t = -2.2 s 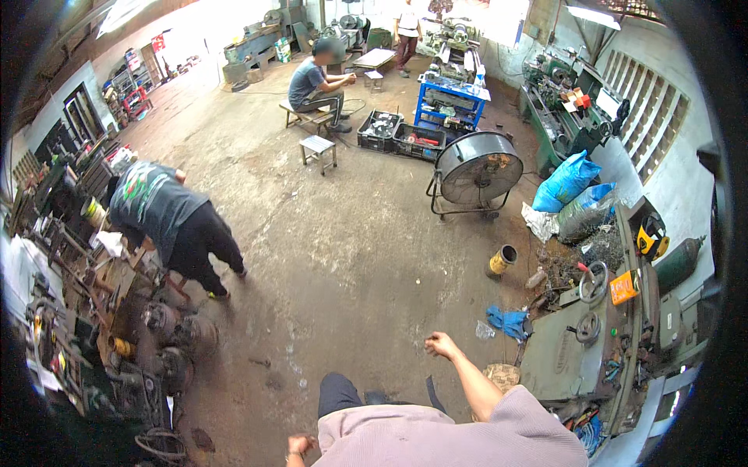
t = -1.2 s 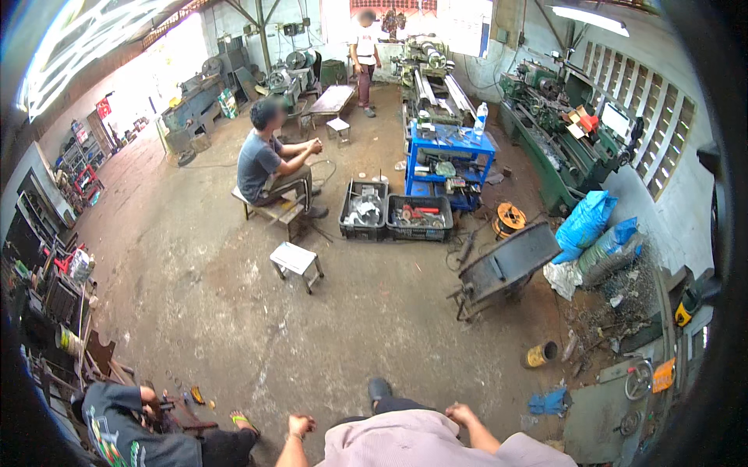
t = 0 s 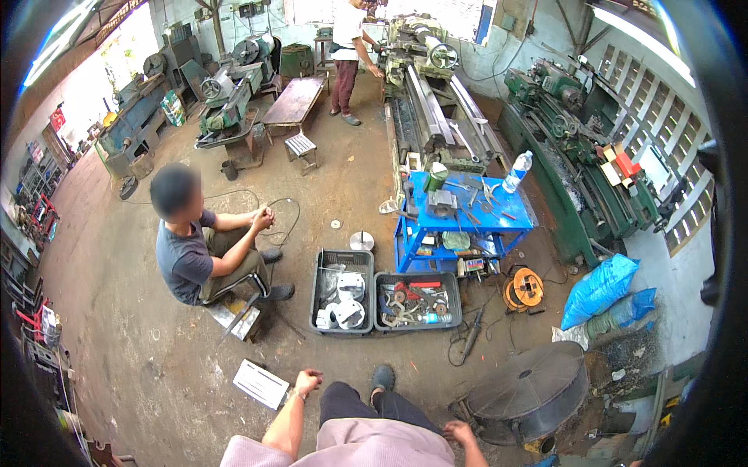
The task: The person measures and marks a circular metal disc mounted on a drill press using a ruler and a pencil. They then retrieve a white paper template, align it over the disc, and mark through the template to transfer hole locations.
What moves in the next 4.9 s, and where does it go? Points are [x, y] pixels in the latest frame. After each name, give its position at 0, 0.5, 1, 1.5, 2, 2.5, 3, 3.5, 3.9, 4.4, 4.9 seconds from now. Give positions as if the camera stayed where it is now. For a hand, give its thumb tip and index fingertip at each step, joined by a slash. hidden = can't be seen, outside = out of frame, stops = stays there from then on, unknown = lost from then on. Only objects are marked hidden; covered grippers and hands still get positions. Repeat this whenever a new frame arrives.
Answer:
white paper ring template: [332, 313] [332, 313] [333, 315] [325, 307] [405, 430] outside hidden hidden hidden hidden hidden
left hand: [320, 380]/[321, 374] [330, 337]/[333, 337] [329, 326]/[329, 323] [325, 328]/[324, 318] [363, 442]/[384, 445] outside unknown
right hand: [448, 428]/[446, 427] [457, 410]/[457, 411] [407, 459]/[411, 464] [380, 450]/[378, 455] [370, 465]/[372, 465] outside unknown

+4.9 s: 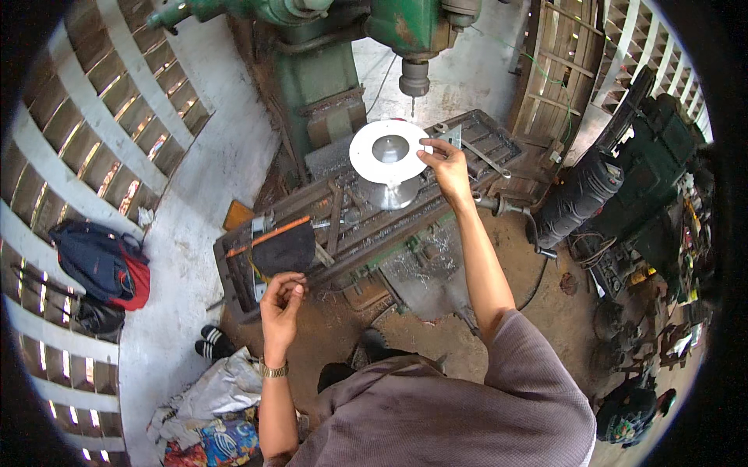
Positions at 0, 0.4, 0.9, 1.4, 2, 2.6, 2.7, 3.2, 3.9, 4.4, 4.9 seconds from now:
left hand: [303, 287]/[303, 279] [330, 191]/[333, 183] [356, 156]/[371, 146] [358, 156]/[370, 149] [360, 148]/[369, 144] [362, 149]/[370, 146] [363, 148]/[371, 146] [358, 155]/[370, 148] [359, 157]/[370, 151] [351, 153]/[366, 154] [345, 142]/[365, 149]
right hand: [421, 155]/[423, 143] [413, 154]/[414, 137] [412, 155]/[425, 138] [412, 168]/[424, 144] [388, 180]/[404, 157] [388, 182]/[414, 161] [386, 180]/[415, 162] [390, 186]/[417, 164] [391, 188]/[413, 164] [390, 192]/[413, 166] [417, 183]/[448, 170]

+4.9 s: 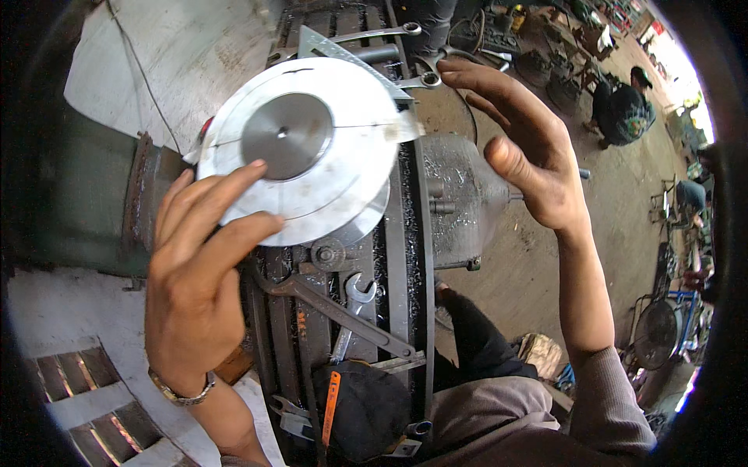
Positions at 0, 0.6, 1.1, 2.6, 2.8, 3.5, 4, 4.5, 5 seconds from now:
white paper ring template: [292, 144] [283, 159] [288, 142] [292, 141] [295, 132] [304, 132] stops
left hand: [212, 258]/[257, 220] [233, 223]/[257, 167] [243, 231]/[269, 193] [272, 235]/[282, 197] [269, 234]/[276, 199] [273, 235]/[276, 194] [283, 226]/[275, 199] [285, 219]/[268, 207] [280, 222]/[267, 204]
right hand: [491, 167]/[453, 79] [450, 104]/[422, 97] [387, 137]/[372, 102] [367, 61]/[346, 50] [376, 57]/[353, 52] [383, 61]/[364, 48] stops

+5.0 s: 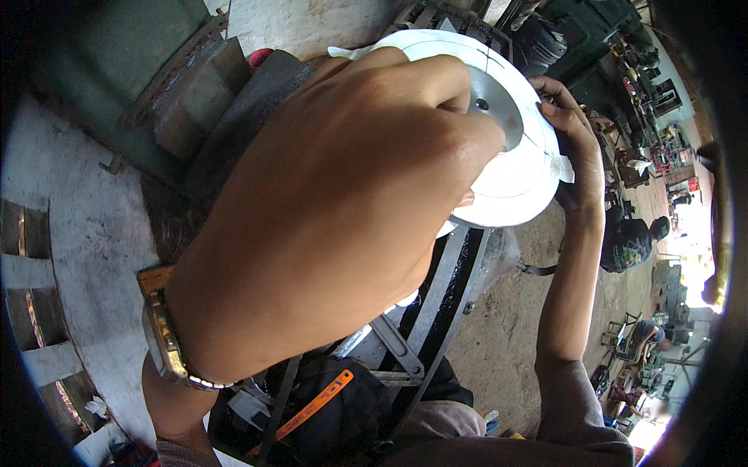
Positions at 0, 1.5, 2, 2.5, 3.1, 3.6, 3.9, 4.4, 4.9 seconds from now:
white paper ring template: [477, 117] [482, 116] [473, 120] [454, 138] [448, 148] [456, 137] [464, 130] [462, 132] [459, 140]
left hand: [453, 188]/[471, 163] [462, 240]/[418, 187] [474, 261]/[436, 205] [461, 301]/[445, 247] [482, 287]/[459, 231] [494, 268]/[475, 165] [497, 237]/[474, 173] [508, 234]/[487, 210] [502, 258]/[484, 221]
right hand: [550, 109]/[528, 83] [525, 116]/[505, 88] [537, 143]/[509, 86] [538, 136]/[478, 78] [552, 164]/[493, 99] [559, 181]/[524, 94] [569, 168]/[516, 90] [559, 159]/[495, 78] [562, 166]/[502, 76]

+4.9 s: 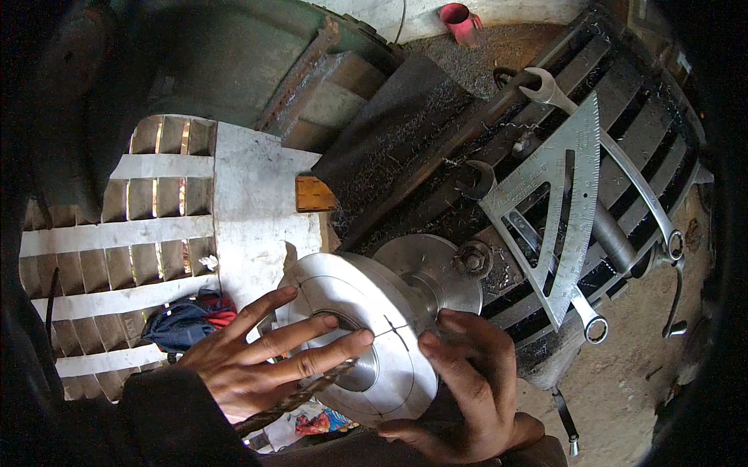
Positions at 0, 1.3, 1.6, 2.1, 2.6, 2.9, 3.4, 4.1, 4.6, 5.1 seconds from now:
white paper ring template: [349, 346] [343, 346] [347, 347] [346, 347] [349, 346] [336, 345] [346, 340] [345, 346] [362, 411] [482, 414]
left hand: [300, 399]/[330, 384] [305, 415]/[332, 390] [303, 411]/[336, 385] [305, 410]/[343, 377] [303, 401]/[350, 363] [299, 383]/[333, 352] [287, 394]/[302, 373] [295, 375]/[303, 349] [264, 399]/[254, 376] [321, 430]/[331, 420]
right hand: [384, 432]/[419, 346] [377, 431]/[400, 358] [373, 426]/[403, 360] [382, 403]/[406, 341] [373, 406]/[424, 321] [372, 420]/[383, 360] [382, 410]/[409, 349] [395, 364]/[427, 352] [417, 452]/[435, 430] [495, 430]/[503, 429]

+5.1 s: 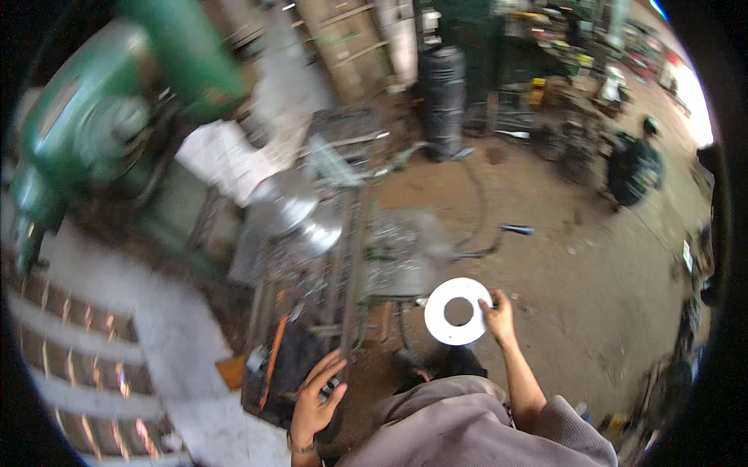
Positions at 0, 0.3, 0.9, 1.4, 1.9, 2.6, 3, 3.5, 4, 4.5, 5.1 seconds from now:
white paper ring template: [458, 312] [515, 351] [574, 359] [587, 370] [600, 373] [681, 334] [656, 356] [679, 349] hidden hidden [694, 313]
left hand: [347, 386]/[342, 364] [410, 380]/[413, 363] [502, 306]/[504, 301] [529, 289]/[528, 291] [621, 247]/[621, 249] [659, 283]/[654, 287] [672, 274]/[667, 271] [686, 281]/[681, 282] [701, 289]/[696, 289] [701, 290]/[696, 290] [700, 307]/[694, 302]
right hand: [478, 302]/[485, 299] [527, 357]/[534, 354] [579, 360]/[583, 360] [589, 379]/[589, 385] [600, 379]/[599, 389] [680, 333]/[680, 339] [656, 358]/[654, 364] [679, 348]/[679, 357] unknown

